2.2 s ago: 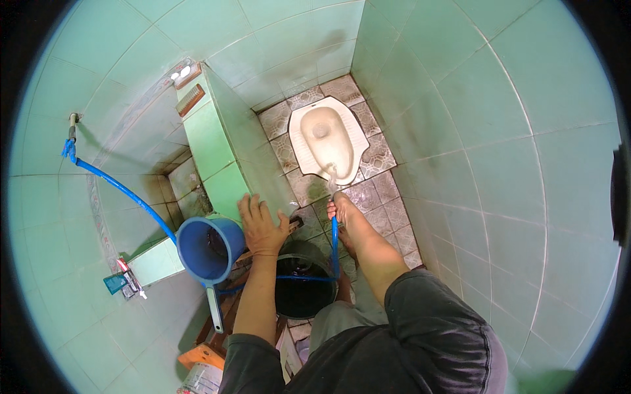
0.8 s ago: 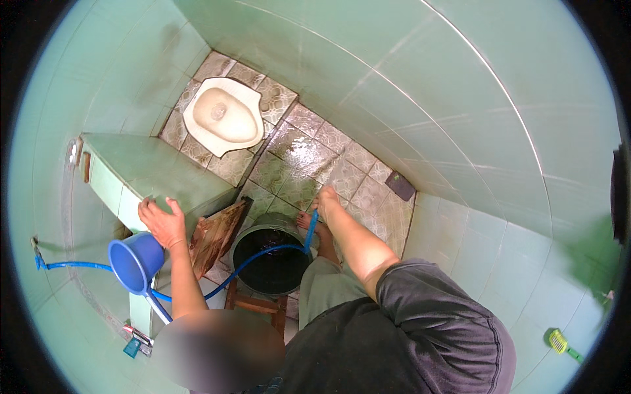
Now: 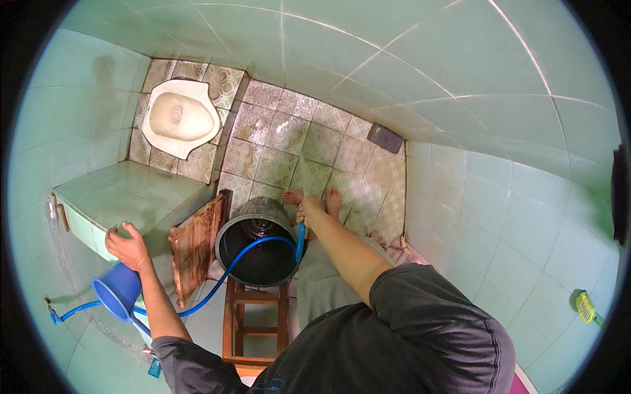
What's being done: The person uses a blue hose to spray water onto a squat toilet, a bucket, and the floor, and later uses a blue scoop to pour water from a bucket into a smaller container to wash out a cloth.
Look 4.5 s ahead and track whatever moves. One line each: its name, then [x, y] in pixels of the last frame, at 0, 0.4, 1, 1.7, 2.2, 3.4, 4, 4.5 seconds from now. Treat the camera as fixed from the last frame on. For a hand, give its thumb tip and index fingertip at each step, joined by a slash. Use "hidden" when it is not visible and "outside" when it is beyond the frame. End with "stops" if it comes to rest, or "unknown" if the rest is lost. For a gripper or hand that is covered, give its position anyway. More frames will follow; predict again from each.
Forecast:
blue hose: [212, 293] [218, 289] [218, 287] [207, 297] [210, 294] [216, 288] [218, 285] [224, 281]
right hand: [304, 196]/[302, 205] [336, 197]/[325, 201] [301, 186]/[295, 194] [260, 170]/[256, 182] [288, 168]/[282, 175] [313, 211]/[311, 212] [328, 213]/[326, 211] [336, 221]/[331, 223]

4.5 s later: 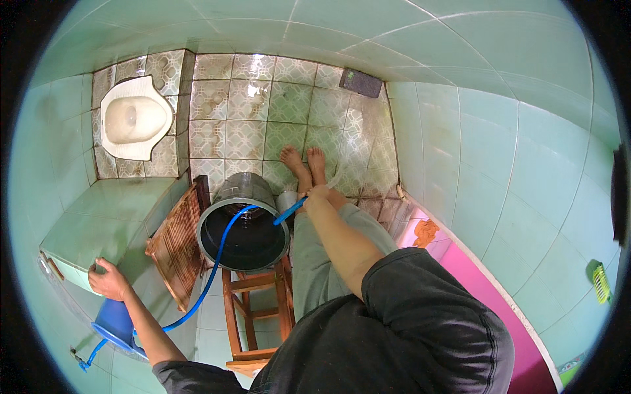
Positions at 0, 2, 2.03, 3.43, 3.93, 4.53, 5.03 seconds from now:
blue hose: [212, 276] [208, 275] [209, 276] [207, 292] [214, 310] [230, 332] [245, 343]
left hand: [97, 258]/[92, 266] [98, 257]/[93, 262] [98, 257]/[93, 262] [236, 233]/[242, 221] [251, 251]/[252, 231] [368, 242]/[368, 235] [418, 197]/[419, 189]
right hand: [321, 185]/[315, 188] [319, 153]/[307, 160] [317, 151]/[304, 159] [230, 257]/[234, 264] [225, 267]/[238, 258] [272, 292]/[263, 277] [298, 301]/[288, 286]

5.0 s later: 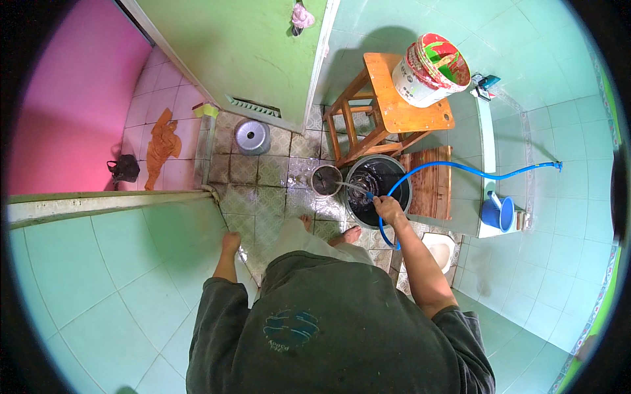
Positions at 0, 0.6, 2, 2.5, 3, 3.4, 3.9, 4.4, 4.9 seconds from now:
blue hose: [434, 164] [435, 168] [388, 191] [380, 197] [368, 197] [367, 201] [367, 201] [363, 196] [368, 196]
left hand: [237, 232]/[235, 236] [330, 204]/[333, 209] [322, 177]/[317, 187] [323, 175]/[319, 181] [325, 177]/[319, 183] [324, 175]/[319, 181] [326, 176]/[321, 183] [328, 178]/[322, 183] [333, 173]/[329, 180]
right hand: [376, 196]/[378, 204] [346, 217]/[351, 212] [330, 189]/[333, 186] [330, 180]/[332, 179] [339, 184]/[340, 181] [341, 185]/[342, 176] [345, 185]/[347, 179] [343, 191]/[344, 192] [337, 188]/[340, 190]

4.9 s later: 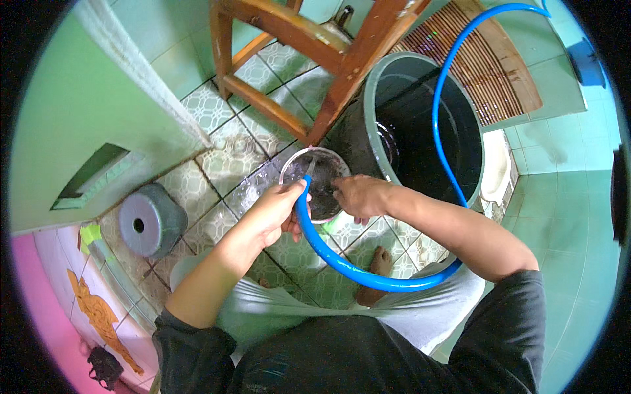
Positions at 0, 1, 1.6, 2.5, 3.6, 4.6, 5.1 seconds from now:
blue hose: [446, 167] [430, 122] [406, 101] stops
small white pail: [314, 184] [314, 184] [312, 186] [273, 193] [278, 202] [277, 197] [270, 199]
small green brush with dark handle: hidden hidden hidden [282, 185] [297, 219] [282, 210] [289, 205]
left hand: [305, 179]/[310, 199] [326, 106]/[313, 135] [284, 165]/[282, 171] [250, 174]/[245, 162] [257, 178]/[254, 169] [251, 171]/[250, 163] [250, 174]/[248, 166]
right hand: [339, 200]/[343, 194] [435, 98]/[434, 106] [411, 133]/[406, 123] [296, 192]/[301, 190] [312, 223]/[315, 220] [289, 218]/[297, 215] [308, 207]/[311, 205]

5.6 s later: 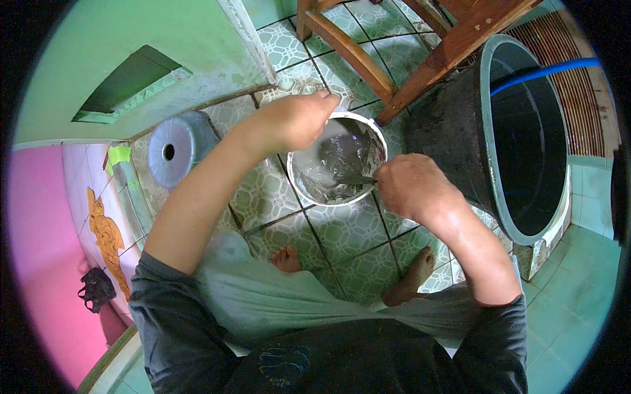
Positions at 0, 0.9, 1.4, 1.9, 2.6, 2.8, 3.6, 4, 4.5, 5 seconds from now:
small white pail: [337, 159] [334, 133] [340, 141] [344, 140] [347, 135] [346, 136] [347, 138] [346, 135] [349, 143] [349, 144]
small green brush with dark handle: [359, 179] [365, 175] [372, 164] [385, 140] [344, 112] [367, 103] [340, 104] [329, 77] [345, 98] [342, 102]
left hand: [323, 122]/[326, 110] [314, 103]/[308, 94] [317, 111]/[314, 103] [319, 114]/[318, 102] [319, 113]/[314, 111] [314, 114]/[310, 114] [336, 121]/[344, 100] [333, 93]/[324, 79] [336, 112]/[336, 90] [335, 112]/[333, 91]
right hand: [389, 183]/[393, 187] [392, 189]/[391, 185] [390, 181]/[391, 172] [410, 151]/[409, 153] [366, 118]/[362, 116] [383, 112]/[380, 110] [361, 99]/[360, 90] [352, 175]/[370, 144] [331, 182]/[350, 186] [354, 180]/[363, 172]

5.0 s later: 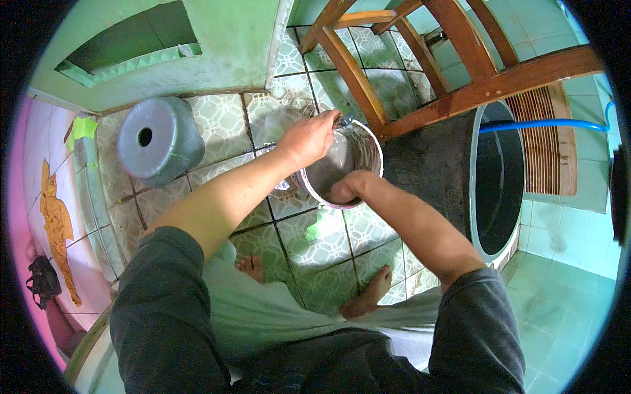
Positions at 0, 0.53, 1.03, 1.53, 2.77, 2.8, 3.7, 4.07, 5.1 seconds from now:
small green brush with dark handle: [341, 122] [346, 122] [345, 122] [341, 122] [335, 121] [337, 121] [323, 120] [329, 124] [336, 120]
left hand: [333, 130]/[334, 110] [333, 133]/[334, 113] [336, 133]/[336, 114] [334, 131]/[334, 112] [340, 133]/[321, 133] [340, 133]/[321, 133] [326, 133]/[327, 116] [331, 134]/[329, 118] [337, 128]/[332, 118]
right hand: [329, 197]/[335, 190] [322, 174]/[322, 168] [346, 178]/[347, 173] [355, 216]/[364, 192] [351, 139]/[352, 139] [354, 141]/[355, 142] [316, 167]/[316, 167] [333, 135]/[333, 135] [331, 231]/[331, 204]

